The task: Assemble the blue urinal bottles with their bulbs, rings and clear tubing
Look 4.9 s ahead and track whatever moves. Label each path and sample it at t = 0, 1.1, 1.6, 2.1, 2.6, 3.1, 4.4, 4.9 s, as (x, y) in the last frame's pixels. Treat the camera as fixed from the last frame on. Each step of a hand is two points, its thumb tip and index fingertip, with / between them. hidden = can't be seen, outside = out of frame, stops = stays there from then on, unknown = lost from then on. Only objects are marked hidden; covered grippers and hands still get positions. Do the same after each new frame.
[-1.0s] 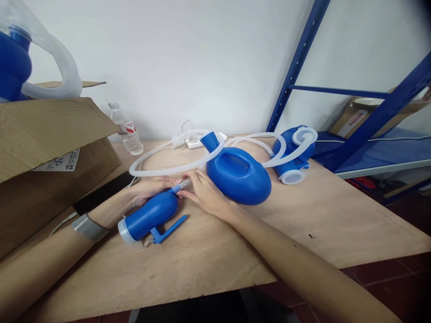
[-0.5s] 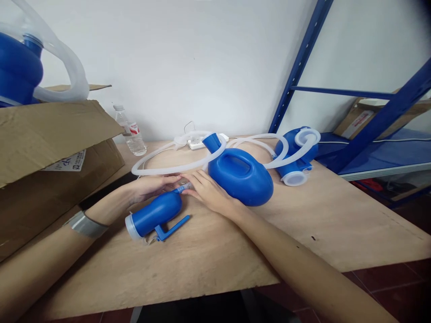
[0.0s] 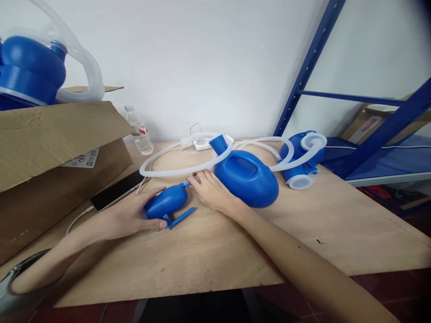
small blue bulb funnel with handle: (166, 203) (171, 197) (170, 195) (170, 198) (167, 197) (152, 183) (192, 205) (199, 205)
clear corrugated tubing: (178, 171) (187, 177) (187, 176) (187, 175) (186, 175) (204, 177) (201, 173) (201, 173)
translucent cap with strap: hidden (142, 210) (145, 198) (144, 211) (138, 200) (122, 195) (169, 206) (178, 205)
left hand: (167, 218)/(173, 186) (167, 189)/(161, 196) (170, 200)/(164, 191) (158, 212)/(168, 189) (166, 199)/(157, 191) (141, 176)/(135, 183) (188, 214)/(178, 188) (185, 218)/(187, 188)
right hand: (193, 187)/(189, 181) (192, 188)/(188, 183) (191, 185)/(185, 178) (194, 189)/(190, 192) (189, 182)/(187, 182) (190, 181)/(193, 180) (192, 229)/(183, 191) (198, 222)/(191, 191)

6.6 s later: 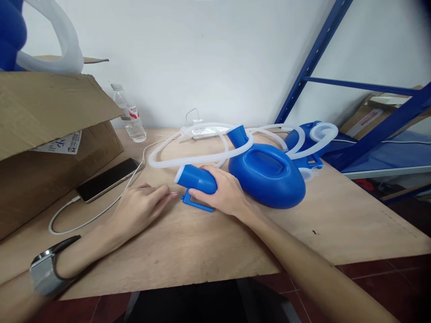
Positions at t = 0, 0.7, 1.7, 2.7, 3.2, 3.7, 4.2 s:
small blue bulb funnel with handle: (198, 180) (198, 189) (196, 189) (201, 185) (179, 162) (186, 156) (186, 156)
white plastic ring: (179, 174) (178, 187) (176, 186) (168, 195) (169, 190) (166, 187) (167, 193)
left hand: (172, 196)/(163, 200) (186, 199)/(186, 174) (184, 197)/(173, 201) (176, 204)/(168, 206) (174, 199)/(173, 198) (173, 195)/(166, 199) (177, 201)/(172, 198)
right hand: (190, 190)/(198, 169) (195, 203)/(195, 174) (193, 204)/(193, 175) (198, 193)/(199, 170) (180, 168)/(180, 152) (215, 175)/(206, 158) (209, 178)/(204, 176)

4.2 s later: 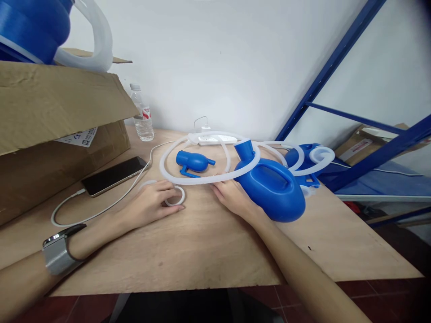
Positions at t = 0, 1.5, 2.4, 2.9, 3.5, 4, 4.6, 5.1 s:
large blue urinal bottle: (271, 188) (271, 188) (266, 188) (259, 194) (255, 193) (254, 190) (254, 181) (260, 180)
white plastic ring: hidden hidden hidden (231, 153) (232, 152) (213, 144) (175, 219) (181, 190)
left hand: (184, 205)/(177, 201) (165, 180)/(165, 179) (160, 180)/(162, 178) (226, 169)/(226, 159) (236, 163)/(218, 158) (224, 151)/(206, 153) (178, 231)/(182, 229) (185, 198)/(181, 202)
right hand: (214, 186)/(208, 182) (315, 189)/(312, 182) (246, 145)/(246, 137) (227, 162)/(235, 137) (219, 168)/(227, 157) (220, 170)/(223, 156) (233, 136)/(230, 135) (201, 196)/(203, 193)

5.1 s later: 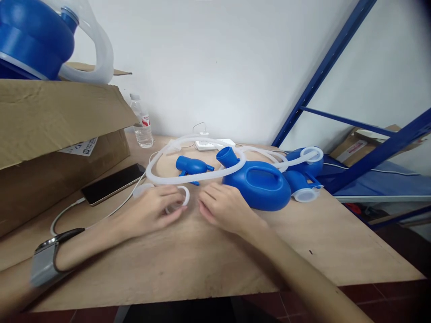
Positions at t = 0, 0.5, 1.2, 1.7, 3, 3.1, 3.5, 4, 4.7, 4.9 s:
small blue bulb funnel with handle: (193, 166) (186, 177) (217, 192) (218, 192) (218, 199) (218, 199) (227, 201) (226, 191) (229, 192) (220, 202)
white plastic ring: (181, 196) (158, 171) (207, 167) (209, 172) (206, 179) (207, 180) (213, 181) (215, 169) (214, 173) (196, 196)
left hand: (185, 204)/(181, 209) (166, 170)/(161, 180) (213, 168)/(204, 173) (223, 191)/(224, 160) (222, 185)/(226, 164) (223, 188)/(227, 166) (230, 192)/(239, 164) (228, 198)/(236, 139) (216, 199)/(221, 163) (177, 202)/(167, 198)
right hand: (200, 203)/(202, 199) (182, 194)/(188, 165) (241, 181)/(214, 179) (239, 180)/(209, 181) (238, 186)/(208, 187) (239, 186)/(209, 186) (250, 188)/(212, 189) (252, 179)/(211, 180) (253, 178)/(214, 177) (225, 208)/(205, 183)

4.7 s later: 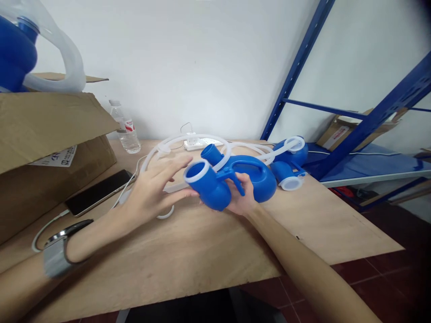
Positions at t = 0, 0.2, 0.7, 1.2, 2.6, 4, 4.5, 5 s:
small blue bulb funnel with handle: (210, 188) (201, 198) (179, 180) (183, 176) stops
large blue urinal bottle: (249, 178) (249, 178) (249, 178) (239, 176) (243, 178) (241, 184) stops
white plastic ring: (164, 212) (164, 212) (154, 207) (176, 148) (208, 149) (202, 158) stops
white plastic ring: (197, 170) (179, 195) (174, 172) hidden hidden hidden hidden hidden
left hand: (196, 195)/(196, 159) (161, 203)/(152, 201) (160, 212)/(166, 199) (187, 149)/(187, 134) (214, 164)/(211, 140) (205, 173)/(211, 151) (158, 164)/(152, 171) (138, 200)/(145, 188)
right hand: (233, 171)/(198, 174) (207, 203)/(190, 182) (179, 195)/(175, 179) (235, 154)/(239, 153) (227, 163)/(226, 154) (228, 173)/(226, 161) (231, 172)/(228, 160) (231, 172)/(228, 153)

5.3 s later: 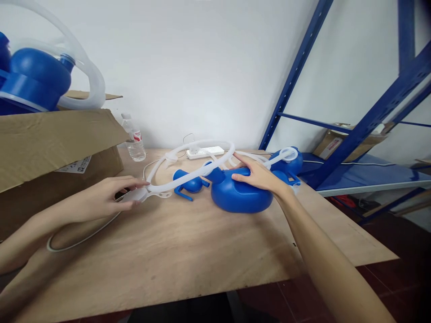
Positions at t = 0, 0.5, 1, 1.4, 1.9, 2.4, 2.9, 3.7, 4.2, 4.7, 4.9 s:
small blue bulb funnel with handle: (189, 181) (189, 181) (178, 179) (172, 194) (185, 200) (182, 208) (184, 208) stops
clear corrugated tubing: (190, 178) (194, 145) (165, 155) stops
translucent cap with strap: (135, 195) (165, 168) (151, 169) (145, 182) (150, 159) (173, 185) (174, 193) (167, 213) (169, 218) stops
white plastic ring: hidden hidden hidden (161, 192) (180, 179) (175, 190) (175, 197) hidden hidden hidden hidden
left hand: (138, 202)/(148, 186) (170, 171)/(164, 158) (160, 170)/(151, 161) (152, 184)/(153, 181) (152, 156)/(156, 152) (185, 199)/(183, 176) (187, 202)/(184, 178) (185, 210)/(188, 195) (185, 214)/(188, 194) stops
right hand: (231, 175)/(233, 152) (210, 146)/(220, 156) (174, 191)/(180, 178) (178, 201)/(169, 184) (197, 187)/(188, 172) (197, 196)/(200, 174) (197, 197)/(201, 174) (196, 187)/(185, 191) (193, 188)/(185, 199) (195, 188)/(189, 203) (192, 189)/(190, 204)

